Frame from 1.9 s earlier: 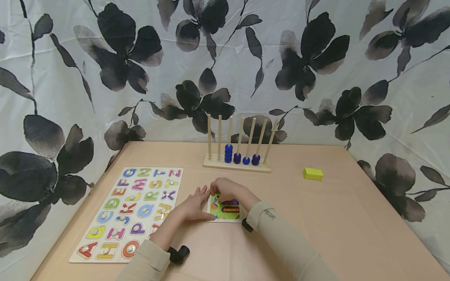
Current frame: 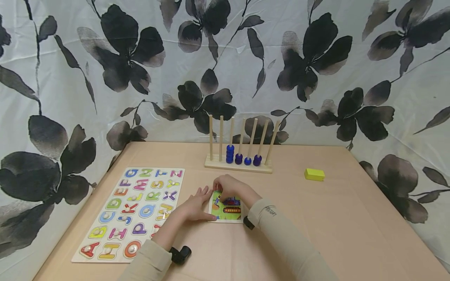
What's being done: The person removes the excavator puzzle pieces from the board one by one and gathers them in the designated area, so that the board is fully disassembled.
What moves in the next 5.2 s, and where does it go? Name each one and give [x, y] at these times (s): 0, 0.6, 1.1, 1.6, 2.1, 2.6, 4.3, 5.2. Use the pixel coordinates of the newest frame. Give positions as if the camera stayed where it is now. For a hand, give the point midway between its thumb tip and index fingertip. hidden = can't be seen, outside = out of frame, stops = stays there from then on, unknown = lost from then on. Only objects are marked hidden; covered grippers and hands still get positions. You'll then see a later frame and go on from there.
green jigsaw corner piece with excavator arm: [217, 195] [217, 194] [219, 191] [230, 189] [250, 190] [263, 192] hidden [265, 191]
right hand: [215, 197] [214, 198] [215, 195] [228, 192] [248, 192] [262, 193] [242, 188] [223, 196]

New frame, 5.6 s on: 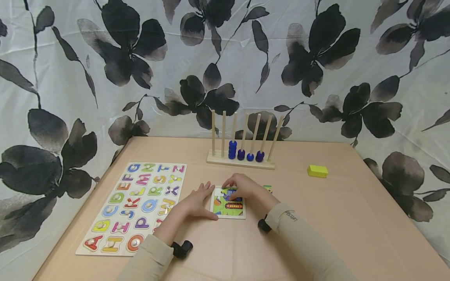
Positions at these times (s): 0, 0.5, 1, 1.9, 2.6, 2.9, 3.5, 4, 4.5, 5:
jigsaw edge piece with blue cab window: [228, 192] [228, 192] [228, 192] [227, 192] [229, 190] [237, 189] [260, 185] [280, 185] [284, 190] [283, 189]
right hand: [223, 195] [223, 196] [223, 196] [224, 195] [227, 193] [234, 192] [258, 187] [279, 187] [284, 191] [283, 192]

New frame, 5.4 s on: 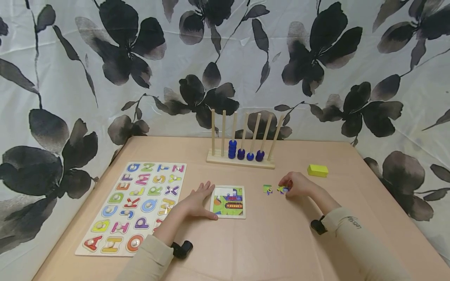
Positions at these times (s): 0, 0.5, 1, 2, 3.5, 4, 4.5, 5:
green and blue jigsaw corner piece: [238, 192] [238, 192] [238, 192] [239, 192] [238, 191] [253, 189] [284, 187] [303, 191]
right hand: [282, 191] [270, 188] [249, 190] [234, 195] [233, 194] [250, 191] [281, 190] [301, 194]

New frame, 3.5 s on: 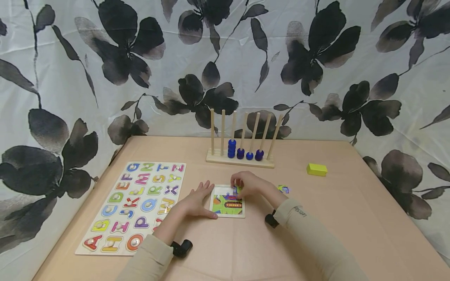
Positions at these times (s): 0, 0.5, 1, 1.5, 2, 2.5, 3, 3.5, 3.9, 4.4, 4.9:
green and blue jigsaw corner piece: [238, 190] [252, 188] [283, 186] [302, 190] stops
right hand: [232, 193] [249, 191] [280, 189] [301, 192] [300, 193] [298, 193] [288, 188] [270, 189] [253, 190] [234, 192] [222, 195]

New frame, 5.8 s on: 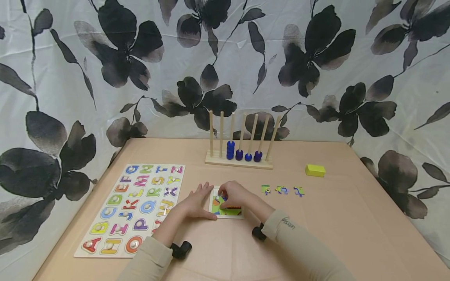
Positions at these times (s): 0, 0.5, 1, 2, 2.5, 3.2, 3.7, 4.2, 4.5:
green jigsaw piece with orange bucket: [217, 202] [217, 201] [217, 202] [218, 200] [227, 200] [253, 201] [265, 203] stops
right hand: [218, 203] [218, 204] [218, 204] [217, 202] [226, 202] [253, 203] [266, 205] stops

